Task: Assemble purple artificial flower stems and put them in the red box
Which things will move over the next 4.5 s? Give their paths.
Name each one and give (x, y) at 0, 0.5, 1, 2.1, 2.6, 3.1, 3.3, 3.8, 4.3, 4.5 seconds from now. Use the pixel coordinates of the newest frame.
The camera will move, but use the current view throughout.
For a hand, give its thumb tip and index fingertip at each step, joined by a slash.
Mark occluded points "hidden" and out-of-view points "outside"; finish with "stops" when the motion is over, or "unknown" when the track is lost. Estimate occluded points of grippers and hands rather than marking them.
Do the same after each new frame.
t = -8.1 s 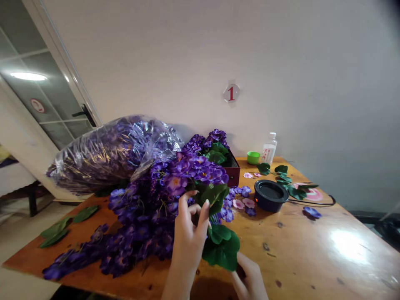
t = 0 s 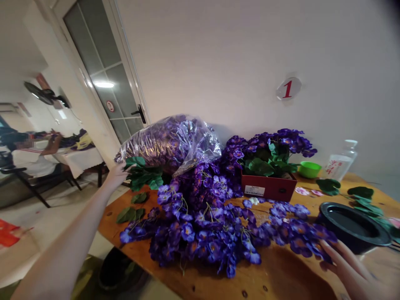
green leafy stem: (144, 174) (146, 184) outside outside outside (318, 287) (320, 287) outside outside outside
purple flower sprig: hidden hidden outside (330, 237) outside outside (356, 203) (351, 203) (358, 202) (354, 198)
left hand: (139, 165)/(134, 167) (105, 174)/(109, 169) (299, 286)/(294, 277) (336, 264)/outside outside outside outside (367, 251)/(381, 265) (374, 257)/(381, 265) (368, 265)/(378, 269)

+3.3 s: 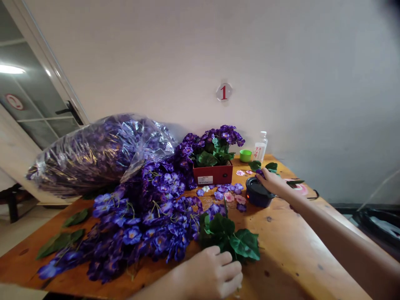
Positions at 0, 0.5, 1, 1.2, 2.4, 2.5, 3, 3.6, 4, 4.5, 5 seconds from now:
green leafy stem: (229, 238) (236, 237) (223, 233) (207, 234) (225, 236) (224, 238) (219, 237) stops
purple flower sprig: (261, 173) (260, 174) (261, 173) (260, 171) (282, 166) (285, 166) (274, 177) (274, 178) (273, 179) (272, 179) (266, 179)
left hand: (237, 283)/(238, 276) (224, 202)/(231, 208) (223, 204)/(224, 207) (214, 210)/(214, 210) (243, 200)/(241, 205) (244, 200)/(242, 206) (240, 199)/(238, 201) (239, 201)/(236, 204) (240, 201)/(236, 203) (238, 200)/(235, 204) (237, 199)/(236, 201)

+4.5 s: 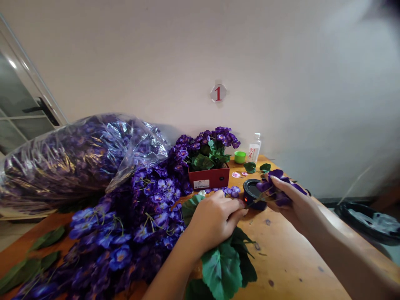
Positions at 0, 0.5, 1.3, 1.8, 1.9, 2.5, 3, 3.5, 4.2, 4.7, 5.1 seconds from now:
green leafy stem: (225, 258) (225, 257) (222, 254) (205, 228) (205, 217) (208, 202) (205, 199) (205, 199) (209, 203) stops
purple flower sprig: (280, 187) (275, 188) (252, 166) (217, 154) (211, 156) (200, 164) stops
purple flower sprig: hidden hidden hidden hidden (230, 191) (244, 204) (251, 192) (262, 211) (263, 174) (256, 178) (254, 178)
left hand: (244, 211)/(240, 214) (242, 209)/(240, 210) (224, 197)/(224, 207) (206, 181)/(207, 189) (207, 179)/(208, 187) (202, 180)/(200, 187) (252, 206)/(250, 214) (257, 231)/(256, 238) (205, 184)/(199, 187) (203, 186)/(200, 189) (203, 185)/(205, 189)
right hand: (270, 177)/(270, 183) (256, 195)/(260, 185) unknown

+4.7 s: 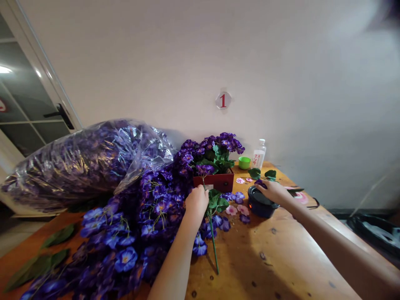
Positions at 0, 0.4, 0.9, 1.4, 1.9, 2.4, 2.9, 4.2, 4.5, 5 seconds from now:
green leafy stem: (214, 207) (215, 207) (219, 190) (224, 199) (221, 217) (221, 219) (221, 220) (221, 220) (226, 224) (207, 202)
purple flower sprig: (204, 169) (205, 170) (210, 148) (243, 154) hidden hidden hidden hidden hidden hidden
purple flower sprig: (261, 184) (259, 184) (264, 181) (263, 180) (259, 177) (262, 177) (264, 179) (260, 180) (256, 183) (213, 148)
left hand: (207, 190)/(205, 193) (208, 190)/(209, 194) (213, 179)/(214, 184) (227, 187)/(228, 190) (236, 198)/(233, 201) (236, 200)/(234, 201) (237, 202)/(236, 203) (235, 200)/(233, 202) (232, 203)/(235, 205) (206, 178)/(207, 182)

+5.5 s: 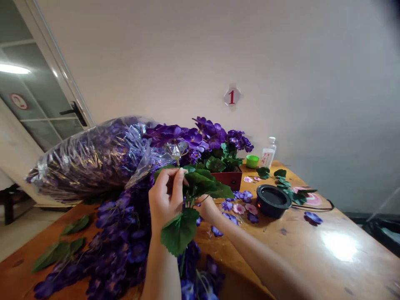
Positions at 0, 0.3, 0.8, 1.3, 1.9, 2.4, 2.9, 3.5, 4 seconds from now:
green leafy stem: (191, 200) (196, 196) (195, 190) (233, 209) (231, 203) (228, 198) (228, 198) (228, 198) (235, 195)
purple flower sprig: (209, 133) (210, 129) (205, 122) hidden hidden hidden hidden hidden hidden
purple flower sprig: (172, 137) (171, 136) (162, 137) (245, 168) (230, 168) (225, 167) (225, 167) (225, 167) (244, 166)
purple flower sprig: (203, 283) (203, 283) (203, 283) (235, 283) (253, 276) (307, 257) (318, 220) (311, 239) (233, 223)
left hand: (184, 172)/(186, 174) (184, 168)/(187, 172) (179, 167)/(182, 168) (232, 184)/(231, 189) (223, 182)/(224, 185) (269, 232)/(277, 228) (278, 230)/(274, 245) (272, 253)/(260, 264) (232, 195)/(222, 192)

